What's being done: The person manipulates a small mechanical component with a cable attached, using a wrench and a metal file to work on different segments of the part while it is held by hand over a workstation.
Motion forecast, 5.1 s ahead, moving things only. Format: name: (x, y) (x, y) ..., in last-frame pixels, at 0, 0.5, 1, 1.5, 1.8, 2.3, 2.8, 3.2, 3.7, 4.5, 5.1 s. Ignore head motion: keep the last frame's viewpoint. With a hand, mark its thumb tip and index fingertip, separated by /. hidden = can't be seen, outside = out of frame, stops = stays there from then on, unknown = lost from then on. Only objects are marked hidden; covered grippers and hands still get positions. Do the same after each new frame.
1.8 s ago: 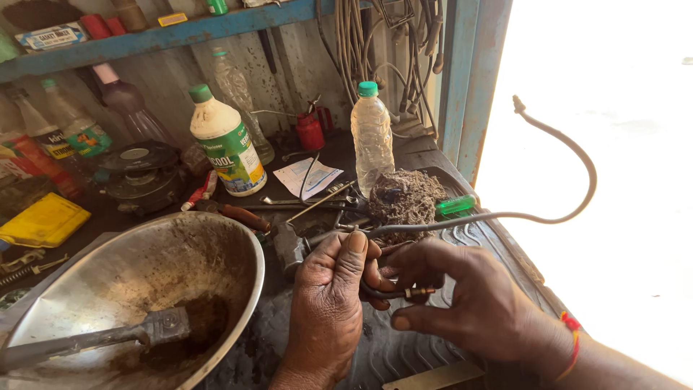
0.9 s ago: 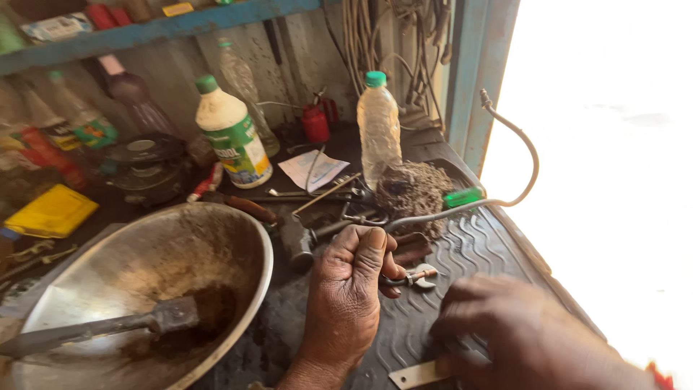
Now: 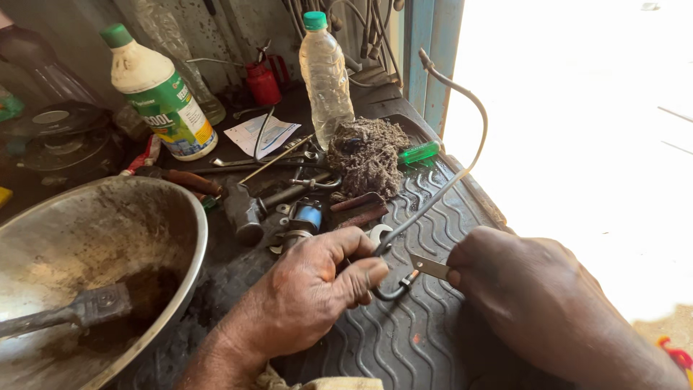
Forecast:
bent metal pipe with end fittings: (446, 187) (448, 192) (448, 198) (452, 198) (452, 200) (446, 195) (419, 189) (404, 192) (404, 188) (351, 185) (359, 185)
flat metal file blade: (433, 268) (424, 260) (415, 264) (420, 261) (410, 270) (413, 271) (416, 266) (411, 272) (434, 277) (370, 276) (371, 270)
left hand: (383, 265)/(381, 272) (392, 280)/(381, 285) (395, 281)/(383, 283) (399, 286)/(387, 286) (399, 290)/(387, 284) (389, 267)/(389, 274) (366, 272)/(369, 258) (375, 295)/(360, 276) (368, 301)/(370, 230) (363, 293)/(346, 278) (364, 300)/(352, 283)
right hand: (465, 271)/(456, 268) (454, 277)/(449, 274) (439, 282)/(438, 268) (444, 278)/(442, 268) (432, 283)/(429, 271) (433, 285)/(432, 272) (438, 282)/(436, 270) (434, 289)/(435, 276) (434, 272)/(434, 261) (375, 238)/(384, 228) (361, 243)/(371, 231)

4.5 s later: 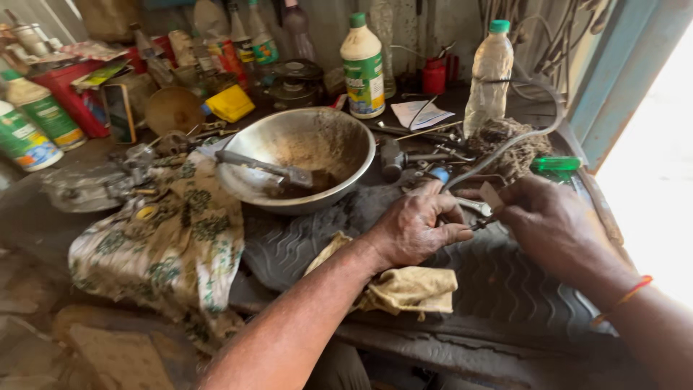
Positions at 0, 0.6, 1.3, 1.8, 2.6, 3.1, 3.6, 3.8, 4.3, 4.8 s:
bent metal pipe with end fittings: (493, 157) (498, 162) (511, 163) (511, 164) (507, 162) (502, 167) stops
flat metal file blade: (493, 198) (481, 198) (489, 201) (489, 199) (511, 195) (500, 230) (494, 231) (495, 229) (521, 205) (509, 220)
left hand: (470, 240)/(460, 227) (468, 246)/(463, 233) (477, 249)/(461, 233) (486, 255)/(460, 204) (485, 262)/(465, 219) (482, 263)/(453, 241) (483, 263)/(447, 240) (484, 263)/(449, 241) (483, 264)/(446, 243) (478, 265)/(443, 245)
right hand: (495, 204)/(506, 204) (483, 202)/(493, 202) (496, 202)/(500, 196) (493, 201)/(502, 202) (519, 203)/(524, 209) (507, 237)/(513, 233) (508, 243)/(511, 239) (508, 238)/(507, 234) (531, 214)/(532, 215) (520, 227)/(528, 225)

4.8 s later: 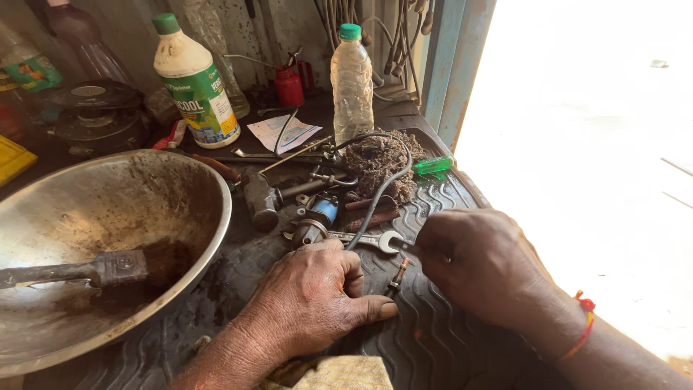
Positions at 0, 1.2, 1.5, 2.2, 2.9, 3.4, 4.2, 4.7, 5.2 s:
bent metal pipe with end fittings: (384, 185) (377, 188) (377, 188) (378, 186) (383, 183) (322, 159) (417, 211) (436, 227) (418, 273)
flat metal file blade: (406, 246) (408, 259) (407, 265) (408, 259) (421, 225) (434, 209) (496, 195) (390, 234) (394, 232)
left hand: (390, 317)/(343, 299) (388, 315)/(340, 301) (388, 316)/(339, 300) (381, 311)/(344, 289) (397, 309)/(362, 285) (370, 232)/(368, 240) (343, 223)/(367, 230) (366, 246)/(387, 261) (376, 255)/(387, 267)
right hand: (419, 252)/(426, 247) (427, 272)/(426, 265) (419, 273)/(418, 268) (419, 267)/(421, 261) (436, 237)/(442, 235) (444, 221)/(445, 212) (500, 177)/(505, 182) (402, 249)/(402, 241) (409, 242)/(409, 237)

